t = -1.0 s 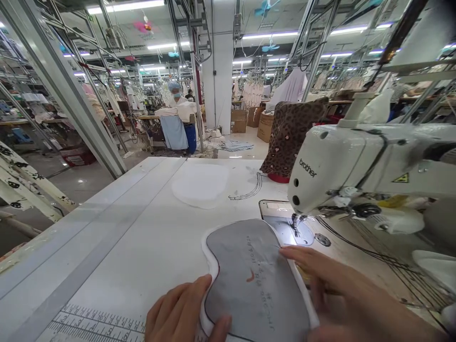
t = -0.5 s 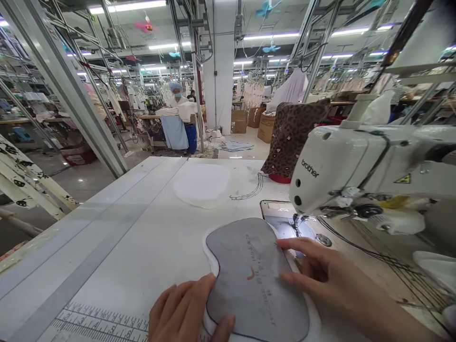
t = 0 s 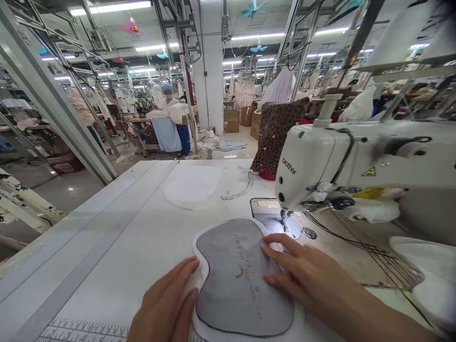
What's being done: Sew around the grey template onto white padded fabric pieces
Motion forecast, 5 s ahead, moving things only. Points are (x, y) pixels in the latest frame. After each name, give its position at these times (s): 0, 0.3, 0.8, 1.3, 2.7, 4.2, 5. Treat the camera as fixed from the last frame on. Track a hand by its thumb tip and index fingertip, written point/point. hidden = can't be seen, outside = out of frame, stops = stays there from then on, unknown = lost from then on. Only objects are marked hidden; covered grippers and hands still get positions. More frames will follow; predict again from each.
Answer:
grey template: (242, 276) (246, 276) (249, 266) (261, 234) (260, 224) (246, 216) (243, 226)
white padded fabric piece: (244, 279) (248, 280) (250, 266) (262, 236) (261, 227) (248, 220) (245, 229)
left hand: (196, 285)/(203, 259) (250, 252)/(265, 238) (270, 260)/(274, 237) (280, 232)/(285, 220) (278, 222)/(273, 226) (281, 226)/(286, 231) (276, 227)/(283, 225)
right hand: (272, 270)/(263, 257) (275, 270)/(262, 248) (317, 303)/(301, 295) (309, 258)/(302, 257) (304, 258)/(297, 244) (305, 251)/(291, 234) (307, 249)/(295, 240)

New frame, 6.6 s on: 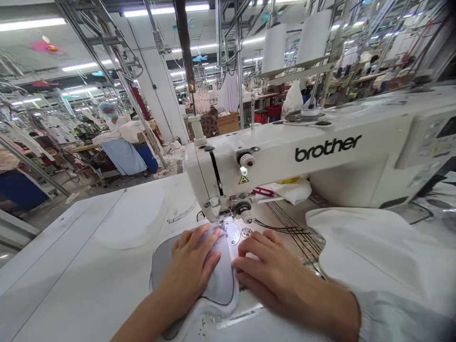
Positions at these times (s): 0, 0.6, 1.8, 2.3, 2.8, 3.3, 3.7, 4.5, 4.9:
grey template: (191, 276) (190, 276) (193, 262) (192, 260) (189, 253) (191, 251) (187, 250) (183, 249) (180, 249)
white padded fabric piece: (193, 278) (191, 279) (195, 263) (193, 261) (192, 256) (193, 253) (189, 253) (186, 252) (182, 251)
left hand: (214, 249)/(220, 233) (213, 251)/(220, 232) (219, 260)/(226, 248) (215, 249)/(222, 241) (212, 240)/(219, 233) (206, 244)/(226, 248) (205, 241)/(222, 243) (218, 243)/(226, 244) (217, 239)/(225, 240)
right hand: (240, 268)/(238, 273) outside/(228, 323) (245, 274)/(243, 285) (242, 266)/(245, 275) (243, 260)/(244, 268) (241, 260)/(240, 261) (237, 255)/(233, 253) (240, 249)/(232, 252) (243, 249)/(230, 247)

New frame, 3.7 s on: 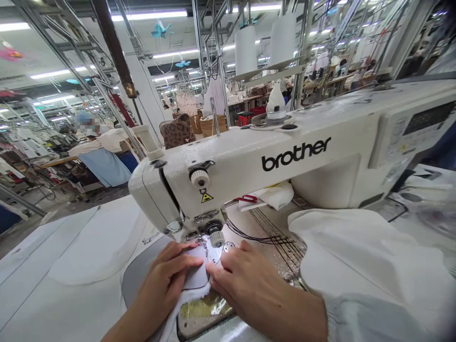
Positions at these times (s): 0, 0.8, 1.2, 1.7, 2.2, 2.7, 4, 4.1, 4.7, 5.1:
grey template: (158, 280) (153, 281) (149, 281) (148, 280) (145, 287) (145, 297) (165, 303) (166, 302) (168, 302) (175, 304)
white padded fabric piece: (161, 283) (156, 283) (152, 283) (150, 283) (148, 288) (148, 297) (167, 303) (167, 302) (170, 301) (176, 304)
left hand: (182, 265)/(202, 264) (196, 265)/(206, 266) (195, 261)/(205, 260) (190, 264)/(205, 263) (190, 265)/(206, 262) (187, 269)/(205, 260) (189, 273)/(203, 255) (190, 275)/(203, 255) stops
right hand: (218, 278)/(213, 276) (219, 271)/(212, 275) (224, 271)/(209, 269) (226, 272)/(209, 272) (225, 269)/(209, 267) (226, 269)/(212, 271) (229, 273)/(216, 279) (228, 272)/(216, 278) (216, 293)/(221, 295) (217, 313)/(221, 310)

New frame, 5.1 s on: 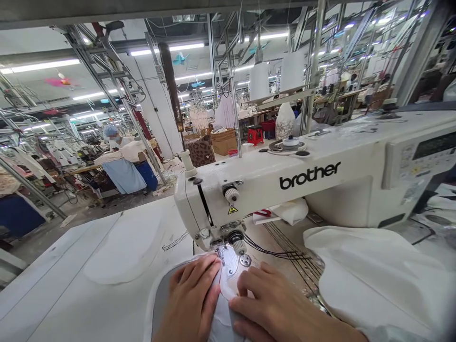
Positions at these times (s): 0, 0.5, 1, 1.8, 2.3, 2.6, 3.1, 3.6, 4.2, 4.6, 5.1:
grey template: (196, 309) (202, 311) (206, 315) (207, 320) (209, 316) (208, 313) (207, 306) (205, 302) (201, 295) (199, 287) (198, 277)
white padded fabric piece: (197, 309) (204, 311) (207, 315) (208, 320) (209, 316) (209, 313) (207, 306) (205, 302) (202, 297) (200, 290) (199, 278)
left hand: (211, 283)/(223, 263) (210, 282)/(221, 263) (212, 281)/(220, 261) (214, 276)/(219, 257) (215, 283)/(219, 263) (214, 277)/(219, 261) (214, 268)/(219, 256) (215, 264)/(222, 259) (214, 260)/(216, 272) (215, 257)/(207, 275) (213, 267)/(212, 253)
right hand: (237, 322)/(240, 320) (242, 303)/(250, 315) (243, 296)/(257, 311) (248, 289)/(254, 303) (256, 298)/(249, 308) (254, 293)/(252, 306) (250, 283)/(249, 294) (247, 283)/(245, 289) (243, 287)/(244, 290) (239, 290)/(239, 292) (233, 306)/(236, 301)

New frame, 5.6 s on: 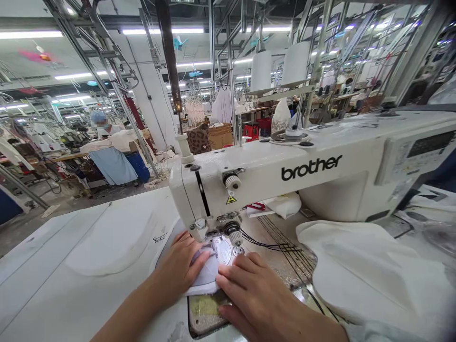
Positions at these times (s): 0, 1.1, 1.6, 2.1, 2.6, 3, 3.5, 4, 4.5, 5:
grey template: (189, 256) (180, 248) (178, 245) (174, 246) (171, 247) (168, 255) (165, 261) (165, 268) (158, 287) (159, 296)
white padded fabric piece: (190, 259) (182, 251) (180, 248) (176, 248) (173, 250) (171, 258) (168, 264) (168, 269) (161, 288) (163, 296)
left hand: (206, 251)/(205, 259) (206, 267)/(217, 272) (204, 261)/(213, 262) (205, 258)/(213, 259) (204, 261)/(213, 259) (204, 265)/(215, 264) (203, 266)/(216, 261) (203, 263)/(217, 259) (203, 271)/(214, 258) (204, 271)/(214, 257)
right hand: (220, 306)/(215, 285) (221, 298)/(220, 282) (219, 290)/(217, 272) (227, 277)/(217, 266) (227, 276)/(217, 269) (228, 278)/(218, 271) (227, 278)/(218, 268) (228, 277)/(217, 267) (222, 279)/(221, 276) (223, 282)/(223, 276)

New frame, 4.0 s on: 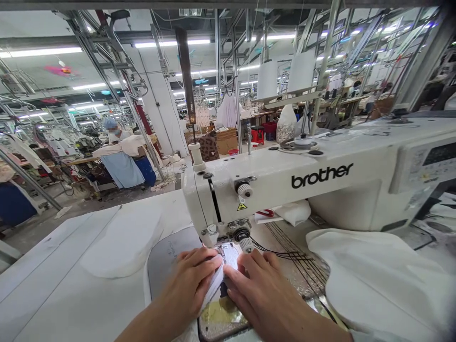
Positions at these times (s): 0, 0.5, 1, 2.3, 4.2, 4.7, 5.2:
grey template: (177, 272) (170, 291) (171, 300) (184, 315) hidden (38, 335) (38, 335)
white padded fabric piece: (179, 274) (172, 292) (174, 300) (184, 318) hidden (186, 306) (185, 294)
left hand: (212, 269)/(227, 265) (213, 277)/(223, 264) (213, 276)/(223, 263) (214, 314)/(211, 274) unknown
right hand: (237, 284)/(226, 273) (232, 285)/(231, 282) (232, 288)/(233, 283) outside unknown

